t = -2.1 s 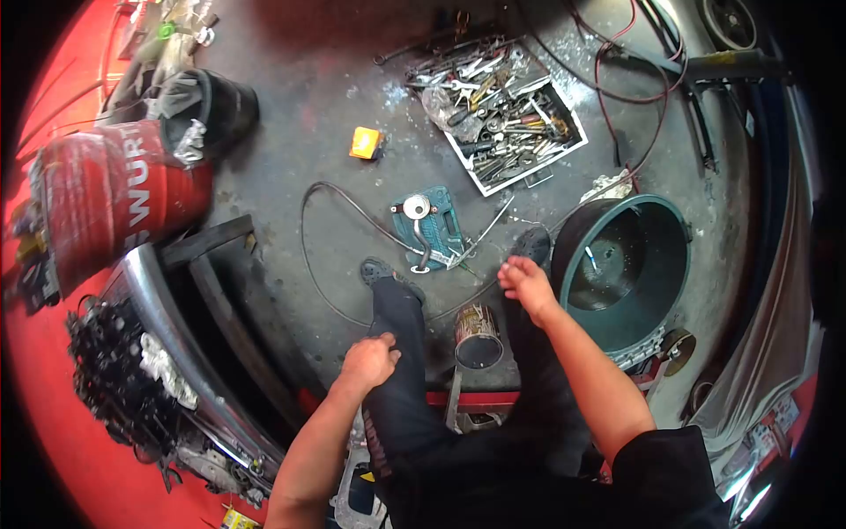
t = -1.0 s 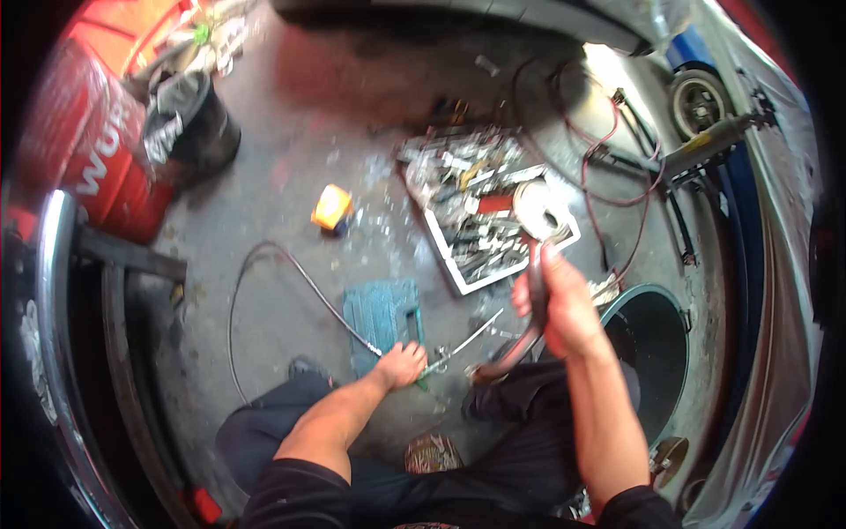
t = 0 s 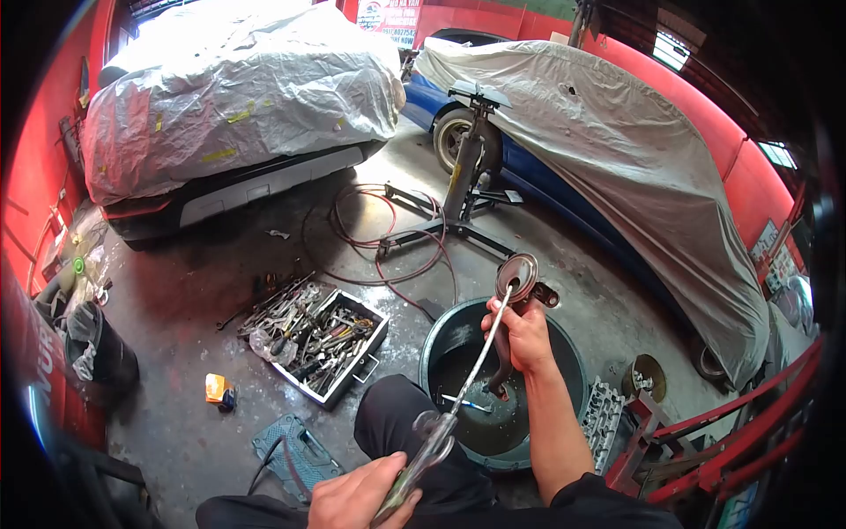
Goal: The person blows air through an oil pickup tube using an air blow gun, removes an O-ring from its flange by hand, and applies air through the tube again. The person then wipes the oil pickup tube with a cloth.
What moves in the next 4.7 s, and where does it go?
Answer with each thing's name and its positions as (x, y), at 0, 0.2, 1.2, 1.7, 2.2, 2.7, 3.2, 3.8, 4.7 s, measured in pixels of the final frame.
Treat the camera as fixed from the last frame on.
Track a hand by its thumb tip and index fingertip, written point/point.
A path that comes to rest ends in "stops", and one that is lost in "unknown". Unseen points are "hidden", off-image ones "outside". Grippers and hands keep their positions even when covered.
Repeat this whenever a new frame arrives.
metal oil pickup tube: (510, 307) (509, 319) (462, 330) (448, 310) (443, 296) (421, 295) (420, 295) (397, 297) (382, 301)
long-nozzle air blow gun: (434, 440) (444, 440) (390, 443) (372, 427) (332, 451) (351, 454) (341, 458) (330, 464) (315, 466)
left hand: (413, 489)/(403, 455) (426, 482)/(417, 456) (376, 478)/(366, 459) (365, 468)/(350, 449) (331, 487)/(318, 465) (367, 488)/(347, 471) (350, 494)/(334, 476) (346, 495)/(326, 479) (333, 502)/(313, 486)
right hand: (495, 301)/(495, 300) (493, 313)/(494, 313) (509, 298)/(467, 314) (506, 276)/(453, 285) (496, 256)/(449, 265) (483, 254)/(423, 257) (476, 255)/(424, 256) (451, 257)/(407, 266) (435, 262)/(396, 270)

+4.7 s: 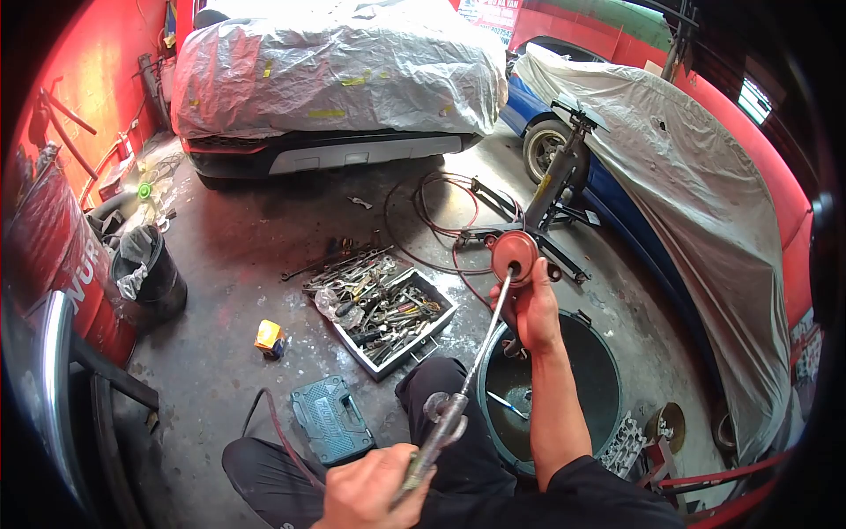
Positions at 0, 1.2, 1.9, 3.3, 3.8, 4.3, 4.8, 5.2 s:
metal oil pickup tube: (510, 283) (507, 362) (522, 317) (505, 347) (508, 347) (505, 353) stops
long-nozzle air blow gun: (447, 421) (382, 439) (373, 407) (329, 438) (369, 461) (385, 478) stops
left hand: (423, 464)/(414, 444) (361, 482)/(348, 445) (343, 442)/(337, 428) (308, 464)/(305, 457) (344, 487)/(338, 471) (348, 501)/(351, 488) (345, 502)/(351, 487) (340, 508)/(345, 494)
right hand: (548, 260)/(508, 260) (518, 318)/(485, 342) (547, 288)/(512, 312) (538, 310)/(497, 304) (544, 304)/(524, 297) (539, 310)/(518, 302) stops

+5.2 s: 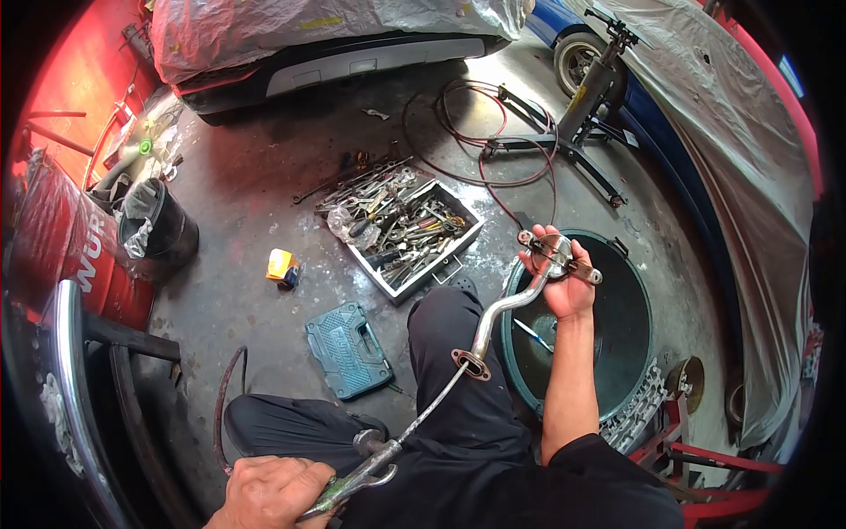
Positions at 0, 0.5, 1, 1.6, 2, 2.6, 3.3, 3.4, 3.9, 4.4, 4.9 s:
metal oil pickup tube: (534, 288) (510, 229) (425, 222) (450, 210) (458, 222) (467, 246) (475, 240) (477, 243) (508, 237) (518, 242) (520, 244)
long-nozzle air blow gun: (374, 464) (303, 378) (340, 394) (345, 388) (347, 390) (375, 382) (367, 390) (339, 384) (316, 432) (331, 456) (337, 461)
left hand: (322, 494)/(325, 481) (276, 451)/(269, 415) (321, 450)/(310, 419) (288, 423)/(291, 421) (325, 459)/(317, 430) (339, 446)/(331, 431) (325, 463)/(306, 439) (322, 461)/(302, 435) (295, 482)/(289, 468) (305, 500)/(290, 485) (314, 505)/(300, 488)
right hand: (579, 241)/(551, 228) (590, 199)/(567, 192) (485, 209)/(464, 208) (517, 233)/(510, 205) (547, 224)/(527, 183) (561, 206)/(520, 171) (562, 175)/(514, 139) (563, 173)/(516, 141) (591, 189)/(552, 161) (594, 202)/(566, 177) (595, 206)/(567, 182)

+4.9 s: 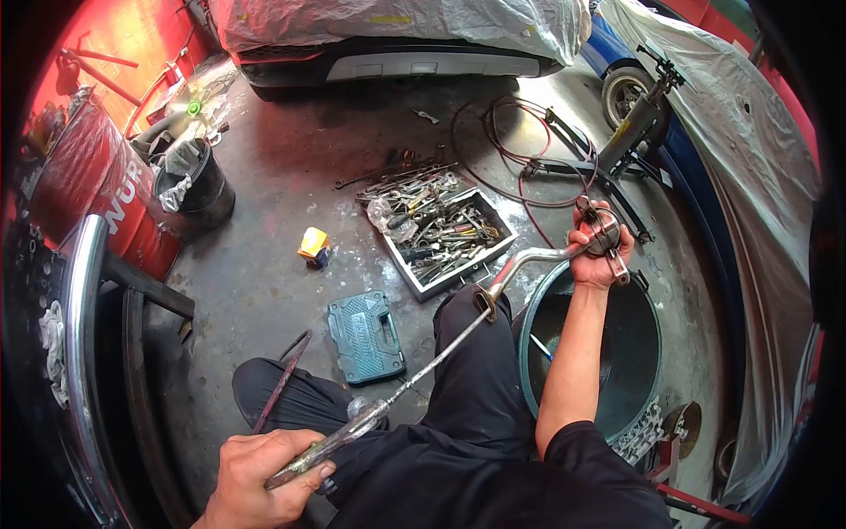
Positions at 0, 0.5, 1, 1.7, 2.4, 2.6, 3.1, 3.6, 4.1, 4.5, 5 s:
metal oil pickup tube: (555, 254) (550, 258) (546, 265) (560, 251) (561, 254) (560, 259) (572, 262) (572, 257) (579, 243) (556, 229) (491, 269)
long-nozzle air blow gun: (362, 422) (349, 405) (344, 412) (345, 422) (355, 426) (359, 432) (349, 422) (349, 415) (353, 417) (337, 361) (471, 280)
left hand: (328, 465)/(318, 445) (315, 449)/(309, 430) (311, 455)/(301, 432) (308, 468)/(297, 443) (318, 468)/(310, 447) (320, 472)/(314, 454) (314, 464)/(305, 443) (311, 457)/(303, 437) (319, 458)/(311, 434) (313, 411)/(309, 380) (446, 328)/(442, 295)
right hand: (627, 229)/(605, 203) (618, 236)/(598, 210) (610, 245)/(593, 221) (645, 223)/(616, 185) (639, 226)/(614, 193) (634, 233)/(611, 205) (651, 241)/(626, 207) (647, 233)/(619, 198) (658, 210)/(630, 190) (620, 164)/(576, 155) (539, 225)/(517, 222)

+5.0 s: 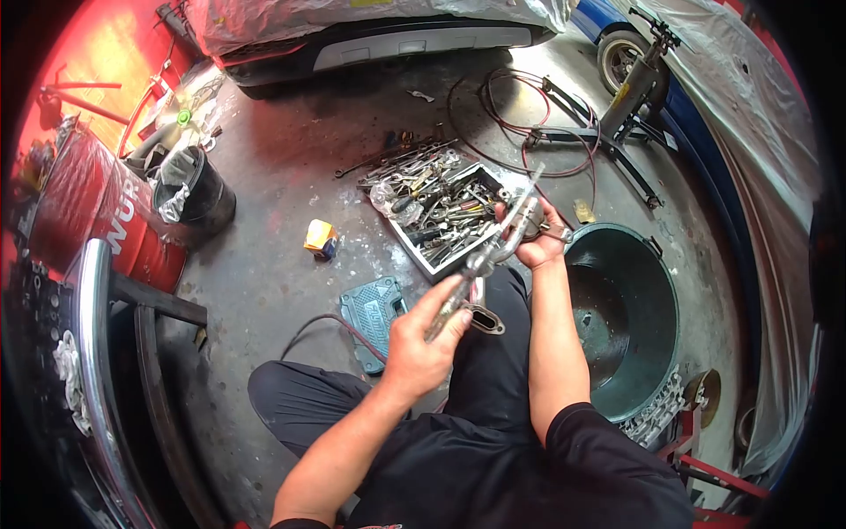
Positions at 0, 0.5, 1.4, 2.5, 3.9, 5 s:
metal oil pickup tube: (502, 246) (499, 258) (508, 262) stops
long-nozzle air blow gun: (482, 261) (490, 261) (356, 422) (350, 486) (345, 473) (357, 487)
left hand: (460, 313)/(453, 278) (472, 316)/(466, 294) (335, 482)/(320, 437) outside/(301, 508) (310, 528)/(298, 495) outside/(303, 511)
right hand: (548, 197)/(524, 195) (549, 228)/(532, 221) (472, 329)/(481, 295) (463, 324)/(482, 292) (464, 328)/(486, 293) (495, 328)/(491, 299)

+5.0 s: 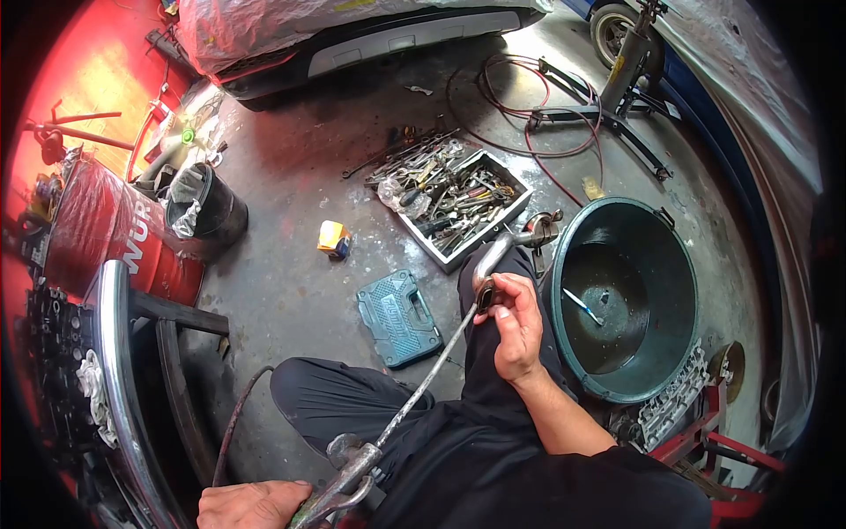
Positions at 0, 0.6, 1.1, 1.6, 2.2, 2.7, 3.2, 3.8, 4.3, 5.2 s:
metal oil pickup tube: (504, 243) (505, 246) (503, 246) (505, 245) (503, 246) (499, 242) (502, 241) (451, 244) (440, 247) (424, 257)
long-nozzle air blow gun: (357, 467) (365, 472) (369, 475) (373, 475) (378, 479) (376, 476) (384, 470) (395, 472) (399, 461) (398, 462)
left hand: (309, 518)/(303, 490) (316, 518)/(310, 493) (320, 528)/(313, 494) (322, 521)/(321, 491) (345, 521)/(334, 494) (329, 525)/(332, 495) (322, 521)/(331, 491) (357, 528)/(355, 497) (365, 519)/(362, 491) (373, 528)/(366, 496)
right hand: (500, 308)/(494, 278) (516, 283)/(499, 282) (518, 277)/(501, 281) (516, 279)/(504, 280) (517, 281)/(499, 277) (502, 288)/(482, 276) (489, 295)/(478, 276) (453, 263)/(423, 270) (437, 271)/(410, 277) (413, 289)/(392, 294)

